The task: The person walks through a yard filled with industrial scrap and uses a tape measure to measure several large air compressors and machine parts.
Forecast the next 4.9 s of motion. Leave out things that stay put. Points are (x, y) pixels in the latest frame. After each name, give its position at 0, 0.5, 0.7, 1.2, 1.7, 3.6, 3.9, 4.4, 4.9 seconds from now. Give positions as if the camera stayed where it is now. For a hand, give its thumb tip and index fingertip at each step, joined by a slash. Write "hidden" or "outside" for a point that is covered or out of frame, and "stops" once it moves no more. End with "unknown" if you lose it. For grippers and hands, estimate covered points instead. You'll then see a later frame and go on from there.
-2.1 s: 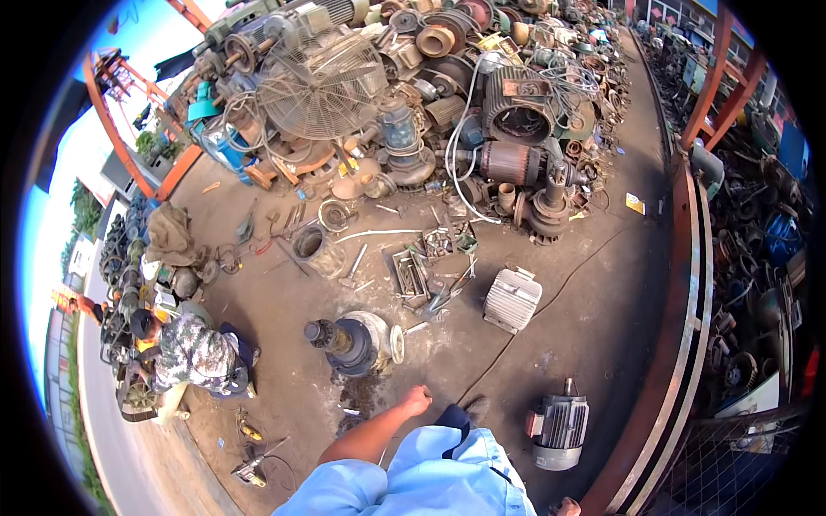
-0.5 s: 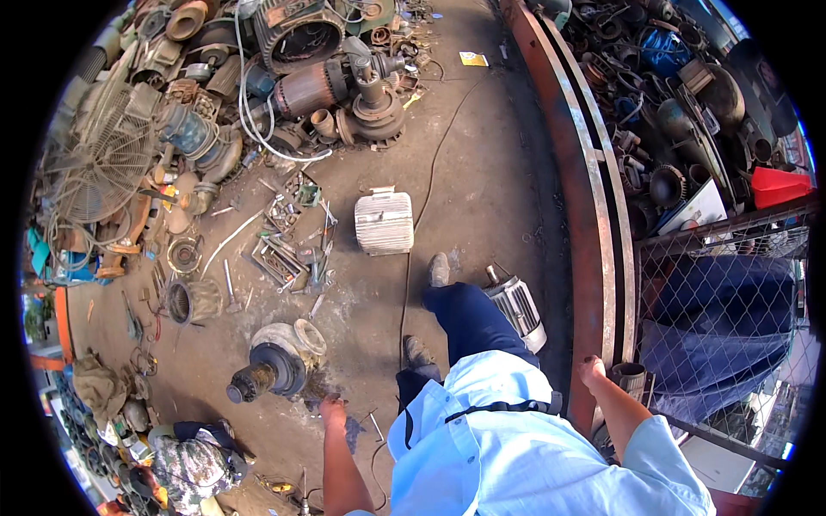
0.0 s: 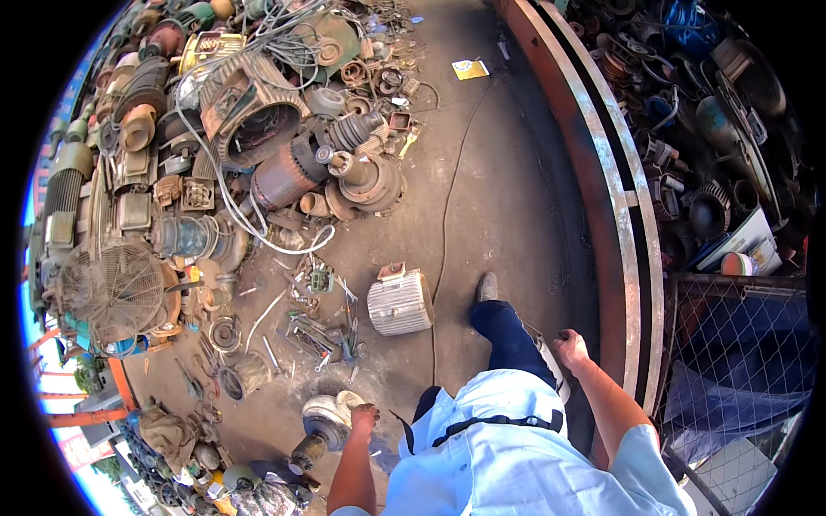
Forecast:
left hand: (374, 405)/(376, 403) (397, 247)/(397, 248) (389, 196)/(389, 201) (376, 68)/(379, 77) (386, 34)/(389, 37) outside outside outside outside
right hand: (556, 340)/(561, 334) (609, 205)/(612, 204) (612, 205)/(612, 208) (531, 25)/(533, 30) outside outside outside outside outside

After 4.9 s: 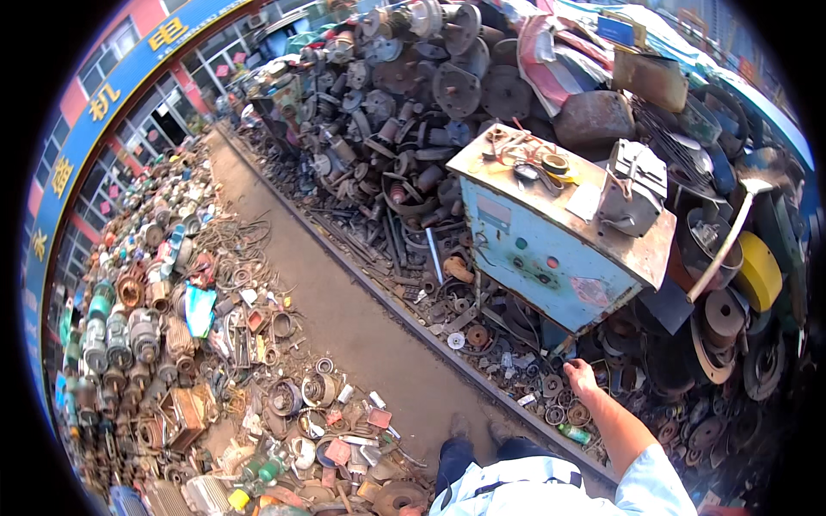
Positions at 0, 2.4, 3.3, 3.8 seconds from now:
left hand: (422, 498)/(421, 499) outside (525, 467)/(524, 462) (528, 435)/(527, 429)
right hand: (565, 367)/(568, 366) (402, 339)/(404, 339) (357, 459)/(356, 457) (349, 453)/(346, 450)

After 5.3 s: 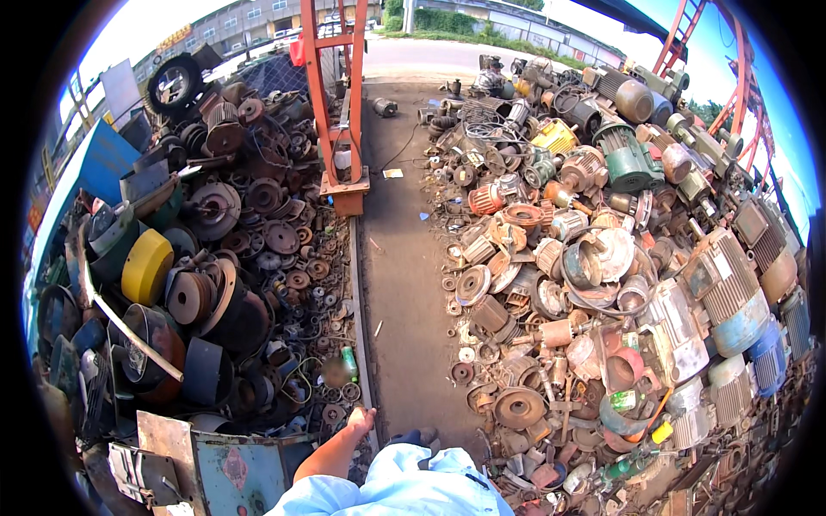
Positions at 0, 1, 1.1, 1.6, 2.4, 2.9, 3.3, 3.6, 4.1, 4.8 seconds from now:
left hand: (374, 409)/(370, 419) (363, 417)/(360, 419) (362, 412)/(359, 415) (469, 411)/(466, 412) outside unknown
right hand: (529, 500)/(530, 502) (509, 510)/(508, 509) (502, 515)/(502, 515) outside outside outside unknown

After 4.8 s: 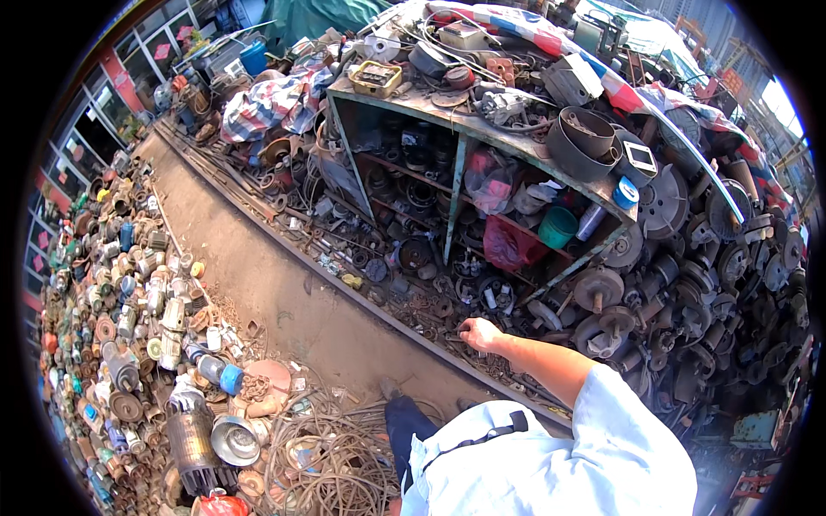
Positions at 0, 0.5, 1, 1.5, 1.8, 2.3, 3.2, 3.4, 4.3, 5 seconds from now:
blue tape measure: (625, 193) (622, 191) (570, 296) (563, 431) (600, 462) outside (703, 508) (692, 512) outside outside
left hand: (407, 485)/(407, 485) (276, 396)/(277, 397) (440, 351)/(433, 328) (555, 430)/(549, 421) (591, 455)/(587, 448) (699, 398)/(697, 398) (710, 498)/(707, 499) (710, 485)/(708, 484) (712, 467)/(710, 465) (739, 480)/(738, 479)
right hand: (463, 336)/(462, 330) (615, 200)/(644, 198) (583, 304)/(564, 303) (545, 444)/(587, 418) (588, 465)/(606, 448) (590, 515)/(583, 513) (706, 499)/(701, 497) (694, 508)/(689, 507) outside outside

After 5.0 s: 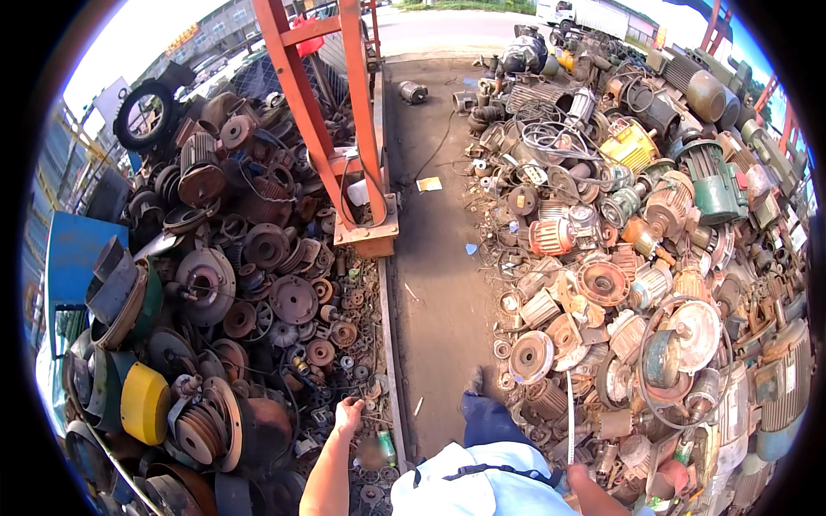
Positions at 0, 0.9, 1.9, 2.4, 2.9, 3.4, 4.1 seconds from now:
blue tape measure: (570, 454) (545, 250) (493, 136) (470, 109) (460, 82) (458, 81) (465, 71)
left hand: (362, 402)/(362, 401) (404, 215)/(401, 219) (394, 147)/(392, 152) (387, 102)/(390, 104) (390, 102)/(389, 108) (395, 68)/(394, 71) (407, 64)/(406, 65)
right hand: (567, 465)/(568, 470) (545, 251)/(546, 258) (492, 129)/(494, 134) (469, 108)/(471, 112) (459, 79)/(460, 82) (462, 79)/(463, 82) (469, 69)/(470, 72)

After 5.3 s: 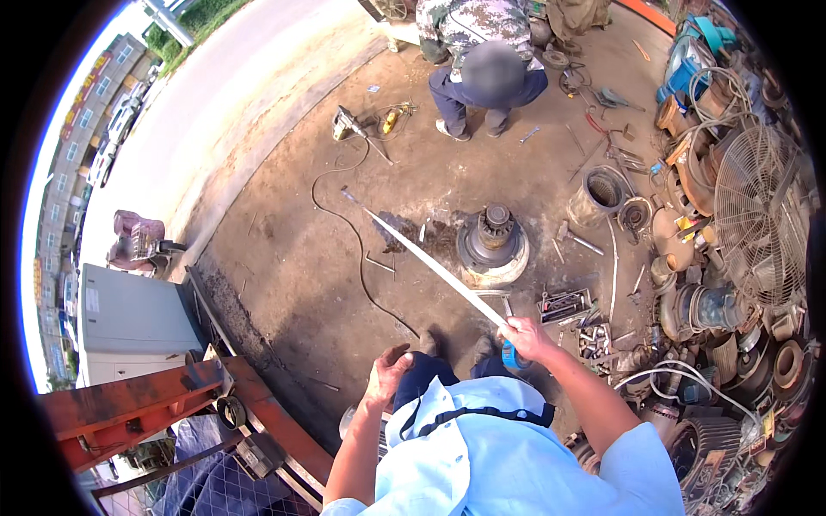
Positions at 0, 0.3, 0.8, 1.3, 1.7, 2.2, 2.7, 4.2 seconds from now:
blue tape measure: (514, 356) (427, 319) (389, 215) (364, 137) (362, 72) (323, 86) (280, 72) (302, 2)
left hand: (409, 357)/(409, 348) (403, 286)/(411, 279) (283, 178)/(292, 179) (309, 175)/(313, 179) (316, 188)/(318, 193) (282, 153)/(285, 157) (257, 85)/(261, 89) (308, 1)/(310, 4)
right hand: (502, 330)/(502, 336) (407, 298)/(415, 306) (383, 215)/(392, 223) (348, 133)/(358, 137) (352, 68)/(360, 70) (317, 81)/(321, 85) (280, 66)/(278, 71) outside

